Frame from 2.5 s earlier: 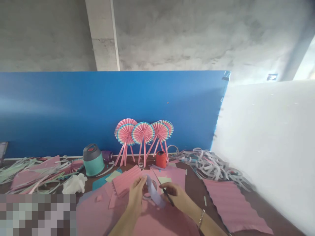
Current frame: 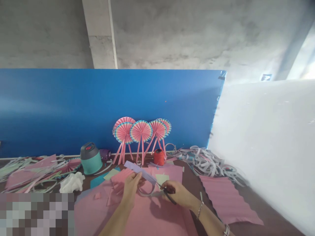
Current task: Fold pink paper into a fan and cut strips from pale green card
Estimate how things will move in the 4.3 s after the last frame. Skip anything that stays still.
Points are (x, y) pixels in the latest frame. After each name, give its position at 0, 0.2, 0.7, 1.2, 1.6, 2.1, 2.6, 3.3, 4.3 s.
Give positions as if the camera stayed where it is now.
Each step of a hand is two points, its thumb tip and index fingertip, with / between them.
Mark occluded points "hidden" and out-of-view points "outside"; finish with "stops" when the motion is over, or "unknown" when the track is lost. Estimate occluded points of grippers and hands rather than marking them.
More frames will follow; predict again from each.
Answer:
lavender paper strip: (141, 172) (141, 172) (141, 172) (141, 172) (141, 172) (141, 171) (143, 171) (146, 173) (149, 176)
left hand: (144, 172)/(144, 173) (143, 172)/(144, 174) (143, 172)/(144, 174) (143, 172)/(144, 174) (143, 172)/(144, 174) (143, 172)/(144, 174) (145, 173)/(146, 172) (148, 175)/(148, 173) (151, 178)/(152, 176)

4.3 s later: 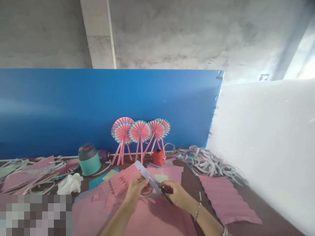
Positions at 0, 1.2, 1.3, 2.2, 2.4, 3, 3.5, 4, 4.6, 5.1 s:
lavender paper strip: (148, 177) (149, 179) (149, 179) (152, 181) (152, 181) (156, 189) (157, 191) (156, 189) (152, 181) (140, 172)
left hand: (150, 178)/(151, 177) (148, 175)/(149, 181) (148, 175)/(149, 181) (151, 178)/(151, 185) (151, 178)/(151, 185) (150, 176)/(149, 183) (150, 177)/(148, 183) (148, 175)/(148, 181) (153, 179)/(152, 184) (141, 172)/(142, 176)
right hand: (162, 195)/(157, 191) (162, 196)/(157, 192) (162, 195)/(157, 192) (161, 196)/(157, 191) (161, 195)/(156, 191) (162, 196)/(157, 191) (161, 196)/(157, 191) (161, 192)/(159, 186) (162, 192)/(159, 185) (164, 198)/(162, 190)

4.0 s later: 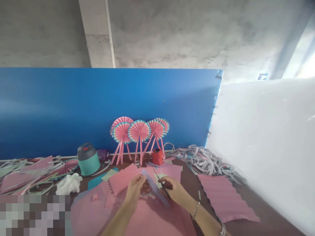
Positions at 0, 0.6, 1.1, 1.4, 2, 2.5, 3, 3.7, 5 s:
lavender paper strip: (156, 188) (152, 180) (139, 171) (140, 172) (140, 172) (140, 172) (141, 172) (143, 175) (146, 176)
left hand: (147, 175)/(147, 181) (152, 179)/(152, 183) (141, 172)/(141, 175) (142, 173)/(142, 176) (142, 173)/(143, 175) (143, 173)/(143, 176) (143, 172)/(142, 176) (146, 175)/(146, 178) (148, 176)/(148, 181)
right hand: (161, 191)/(159, 185) (161, 191)/(159, 184) (163, 197)/(161, 190) (166, 195)/(160, 191) (166, 196)/(160, 191) (166, 194)/(160, 192) (165, 193)/(160, 194) (166, 194)/(159, 193) (164, 194)/(157, 192)

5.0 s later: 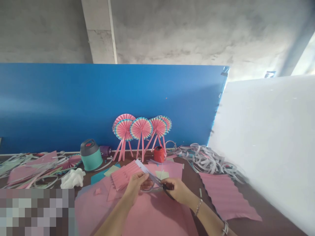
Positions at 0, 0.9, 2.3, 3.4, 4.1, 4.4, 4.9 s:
lavender paper strip: (148, 173) (149, 174) (151, 176) (153, 179) (154, 180) (157, 186) (158, 187)

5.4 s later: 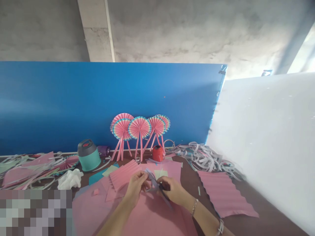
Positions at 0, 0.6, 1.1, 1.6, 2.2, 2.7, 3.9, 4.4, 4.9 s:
black-handled scissors: (159, 186) (160, 186) (165, 179) (165, 179) (162, 181) (160, 186) (161, 187) (161, 190) (161, 190)
lavender paper strip: (156, 186) (156, 186) (151, 178) (150, 181) (148, 185) (149, 181) (138, 169) (140, 171) (142, 173)
left hand: (149, 172)/(149, 179) (150, 172)/(149, 179) (143, 169)/(142, 174) unknown
right hand: (160, 192)/(156, 187) (159, 191)/(157, 188) (162, 182)/(161, 179) (163, 185)/(161, 178) (163, 187)/(159, 181) (161, 191)/(158, 187) (162, 195)/(157, 189) (158, 197)/(155, 193) (159, 197)/(155, 194)

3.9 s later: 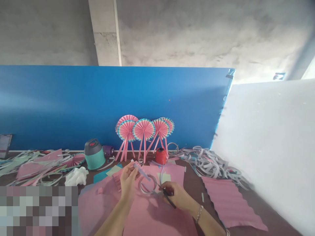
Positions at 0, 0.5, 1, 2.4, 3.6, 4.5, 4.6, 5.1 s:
lavender paper strip: (141, 170) (143, 173) (145, 175) (145, 175) (148, 177) (151, 177) stops
left hand: (138, 167)/(134, 163) (140, 168)/(137, 164) (141, 168)/(137, 163) (141, 169)/(137, 164) (145, 171)/(141, 167) (146, 171)/(140, 163) stops

